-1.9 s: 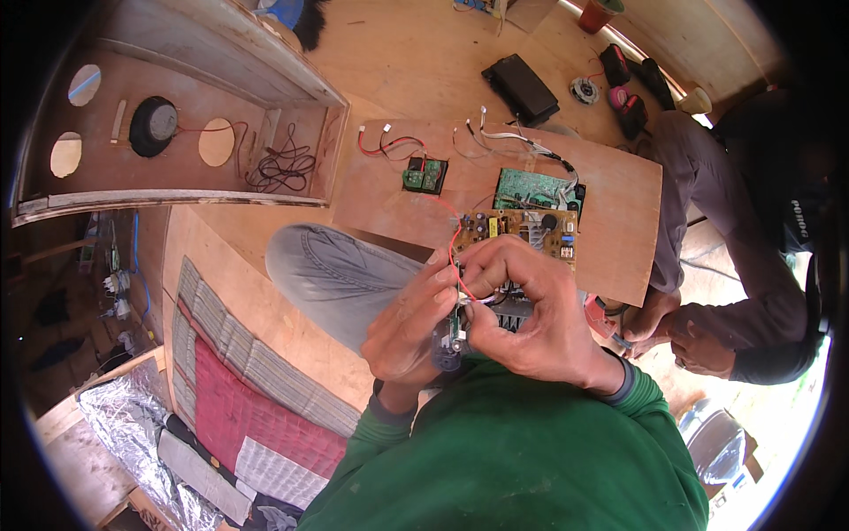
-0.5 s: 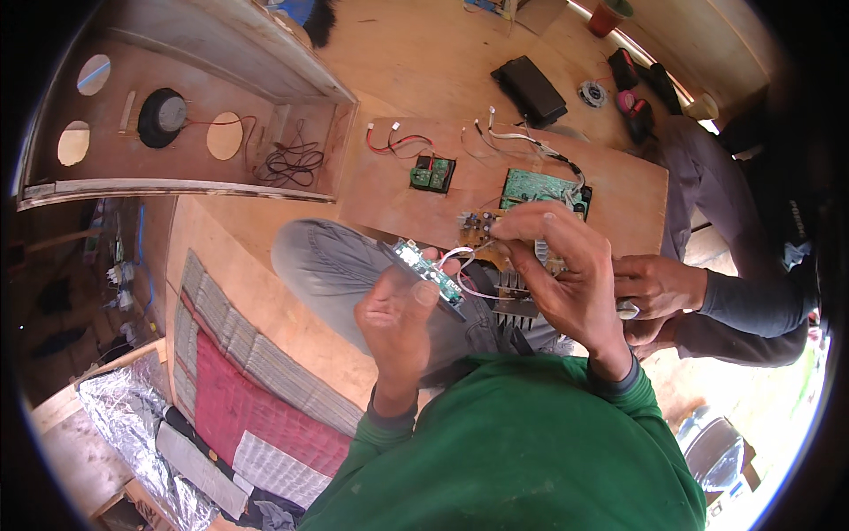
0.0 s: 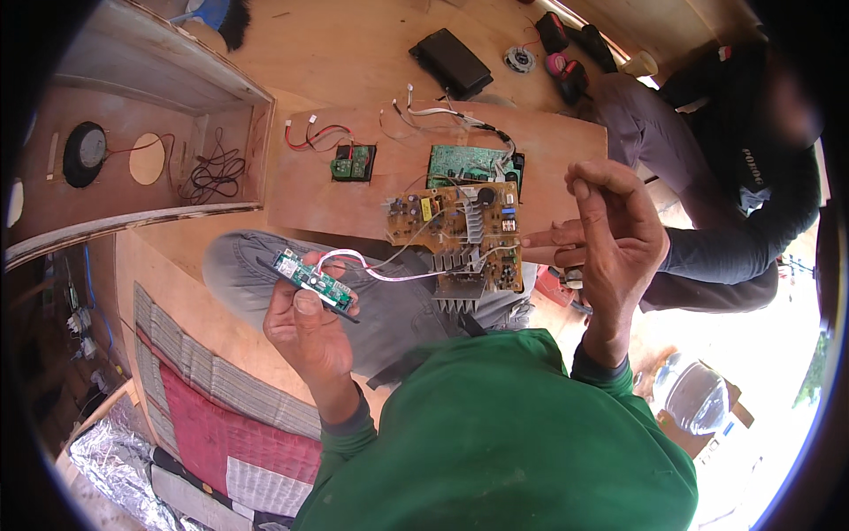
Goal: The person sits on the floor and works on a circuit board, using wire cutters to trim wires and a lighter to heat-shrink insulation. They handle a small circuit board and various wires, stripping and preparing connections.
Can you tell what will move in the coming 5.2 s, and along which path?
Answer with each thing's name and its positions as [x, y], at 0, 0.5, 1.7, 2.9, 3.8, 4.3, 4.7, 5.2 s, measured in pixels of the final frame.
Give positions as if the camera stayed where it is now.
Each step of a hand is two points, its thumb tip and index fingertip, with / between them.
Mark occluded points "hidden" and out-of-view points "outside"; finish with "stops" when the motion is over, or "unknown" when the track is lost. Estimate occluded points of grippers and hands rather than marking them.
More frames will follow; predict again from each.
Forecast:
small green circuit board with black faceplate: [316, 283] [304, 276] [303, 275] [266, 271] [285, 280] [356, 269] [371, 283] [369, 289]
white and red ribbon cable: [367, 267] [360, 256] [360, 269] [317, 306] [348, 290] [361, 286] [376, 283] [403, 277]
thin grey wire: [394, 254] [387, 252] [400, 248] [338, 284] [375, 272] hidden hidden hidden
left hand: [302, 297]/[309, 259] [295, 288]/[304, 259] [287, 283]/[300, 254] [251, 262]/[264, 246] [265, 296]/[268, 263] [365, 292]/[368, 245] [364, 277]/[384, 267] [357, 272]/[391, 269]
right hand: [586, 185]/[582, 170] [567, 207]/[564, 190] [540, 243]/[540, 235] [517, 272]/[519, 253] [548, 258]/[548, 241] [410, 286]/[387, 248] [411, 282]/[385, 264] [403, 287]/[390, 271]

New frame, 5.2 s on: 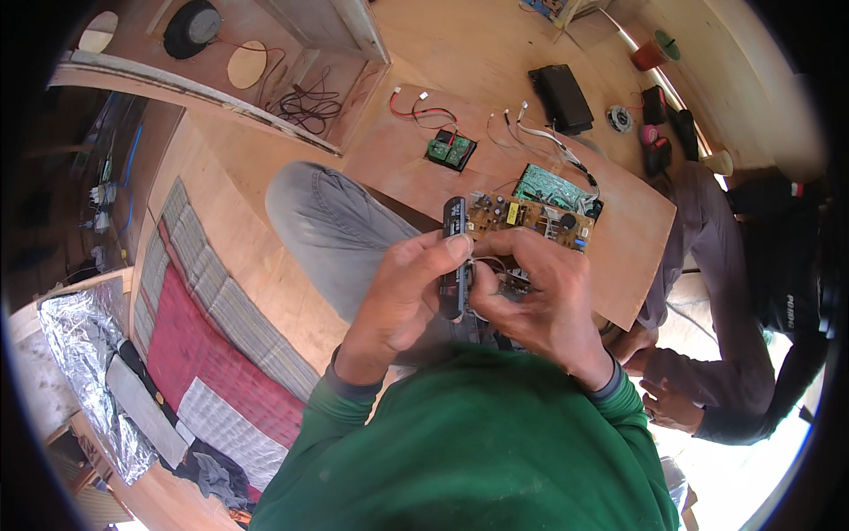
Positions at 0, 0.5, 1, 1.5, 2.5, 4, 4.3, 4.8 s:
small green circuit board with black faceplate: [455, 259] [460, 261] [460, 274] [471, 276] [474, 280] [482, 281] [480, 291] [483, 301]
white and red ribbon cable: [491, 260] [491, 269] [492, 246] [501, 255] [498, 266] [479, 267] stops
thin grey wire: hidden hidden hidden [498, 242] [523, 238] hidden hidden hidden
left hand: [455, 238]/[476, 250] [470, 245]/[489, 255] [483, 294]/[458, 245] [469, 293]/[468, 291] [478, 305]/[474, 260] [478, 303]/[490, 274] [477, 306]/[491, 283] [481, 309]/[490, 288]
right hand: [486, 270]/[484, 249] [489, 275]/[488, 256] [520, 285]/[528, 259] [483, 295]/[491, 261] [491, 303]/[492, 279] [490, 308]/[492, 289] [492, 312]/[492, 294] [500, 310]/[499, 294]

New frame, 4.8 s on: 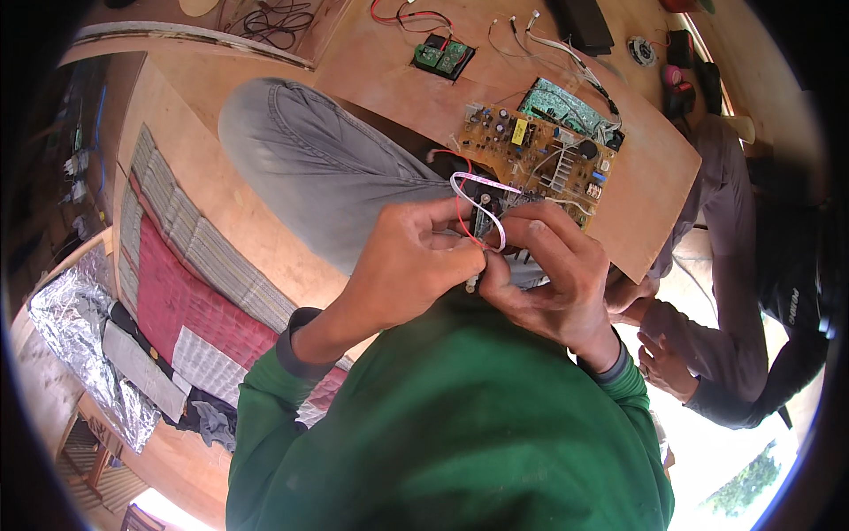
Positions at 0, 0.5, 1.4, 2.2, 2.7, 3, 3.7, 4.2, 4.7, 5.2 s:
small green circuit board with black faceplate: [480, 239] [477, 246] [519, 334] [541, 118] [338, 137] [314, 158] [333, 179] [329, 199] [334, 240] [401, 249]
white and red ribbon cable: [475, 203] [484, 225] [548, 102] [479, 108] [451, 112] stops
thin grey wire: hidden hidden [575, 278] [477, 173] [403, 111] [393, 105] [396, 125] [384, 159] [430, 155] [408, 195]
left hand: [477, 248]/[489, 221] [472, 243]/[482, 216] [497, 361]/[554, 315] [520, 77]/[570, 87] [302, 134]/[364, 89] [275, 156]/[343, 111] [294, 181]/[357, 143] [289, 208]/[349, 157] [326, 258]/[333, 201] [382, 223]/[377, 170]
right hand: [501, 252]/[502, 233] [542, 252]/[543, 235] [614, 168]/[597, 160] [474, 75]/[479, 85] [617, 98]/[597, 95] [613, 181]/[611, 173] [588, 180]/[596, 147] [524, 159]/[514, 100] [470, 165]/[470, 143] [428, 227]/[428, 203]

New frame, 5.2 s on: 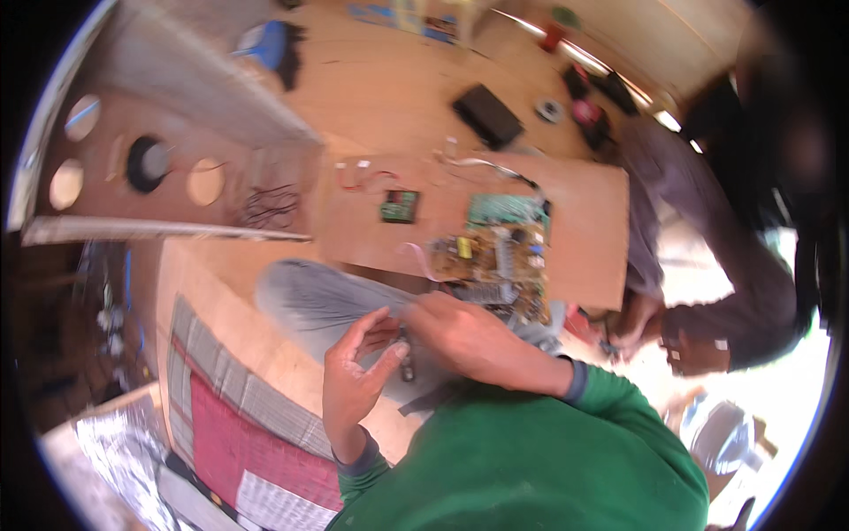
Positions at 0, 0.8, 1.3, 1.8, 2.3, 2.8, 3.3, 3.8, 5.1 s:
thin grey wire: [402, 323] [427, 318] [433, 304] [433, 298] [434, 292] [435, 285] [445, 294] [449, 294] [428, 304]
left hand: [392, 347]/[378, 312] [425, 328]/[422, 328] [430, 312]/[432, 316] [449, 295]/[452, 289] [452, 285]/[451, 281] [433, 298]/[438, 287] [450, 300]/[445, 297] [447, 299]/[446, 296] [429, 307]/[425, 306]
right hand: [422, 340]/[415, 324] [452, 331]/[442, 314] [453, 324]/[448, 311] [457, 290]/[450, 285] [456, 278]/[447, 273] [449, 279]/[433, 266] [460, 294]/[450, 290] [444, 297]/[452, 286] [442, 314]/[451, 303]

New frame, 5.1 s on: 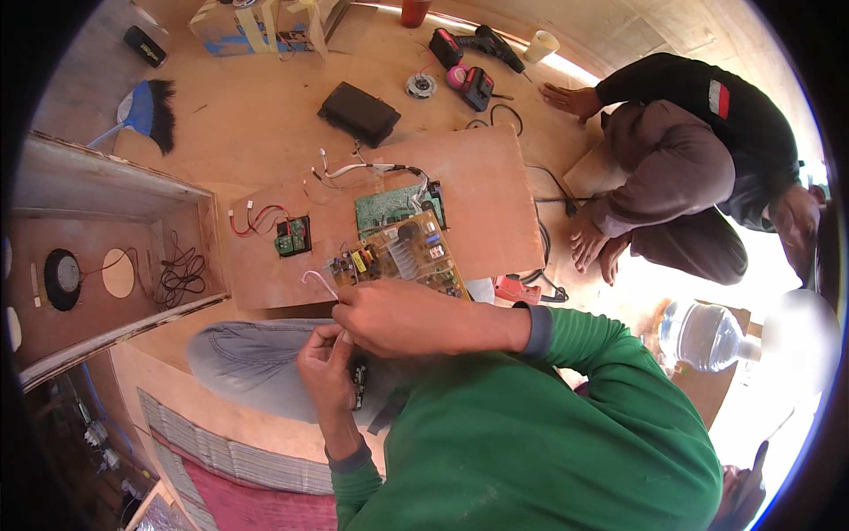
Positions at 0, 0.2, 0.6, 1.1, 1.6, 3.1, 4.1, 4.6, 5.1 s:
thin grey wire: [344, 329] [349, 331] [351, 333] [351, 320] [355, 307] [372, 309] stops
left hand: [346, 331]/[344, 330] [351, 335]/[355, 332] [352, 341]/[351, 333] [354, 330]/[350, 315] [360, 326]/[359, 317] [376, 318]/[373, 308] [379, 317]/[382, 309] [373, 317]/[379, 310] [371, 316]/[377, 311]
right hand: [359, 335]/[364, 321] [362, 343]/[366, 323] [360, 330]/[368, 320] [357, 316]/[361, 305] [360, 297]/[354, 292] [384, 309]/[370, 303] [386, 322]/[377, 309] [381, 315]/[369, 304] [377, 312]/[371, 301]

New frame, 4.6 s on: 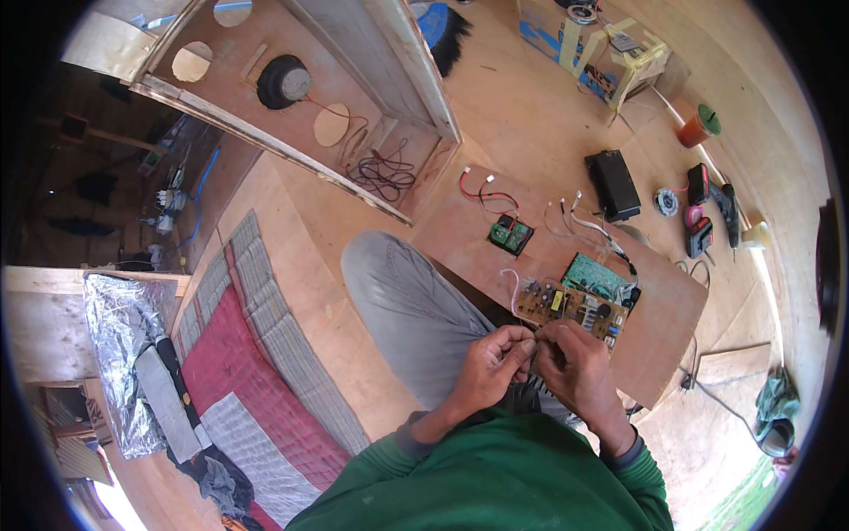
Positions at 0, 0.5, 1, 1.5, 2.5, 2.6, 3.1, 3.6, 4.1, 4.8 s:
left hand: [529, 344]/[535, 343] [530, 343]/[534, 342] [527, 345]/[533, 344] [522, 350]/[522, 348] [518, 343]/[513, 337] [521, 346]/[516, 340] [516, 342]/[513, 335] [513, 340]/[511, 334] [518, 340]/[517, 333] [526, 347]/[531, 342]

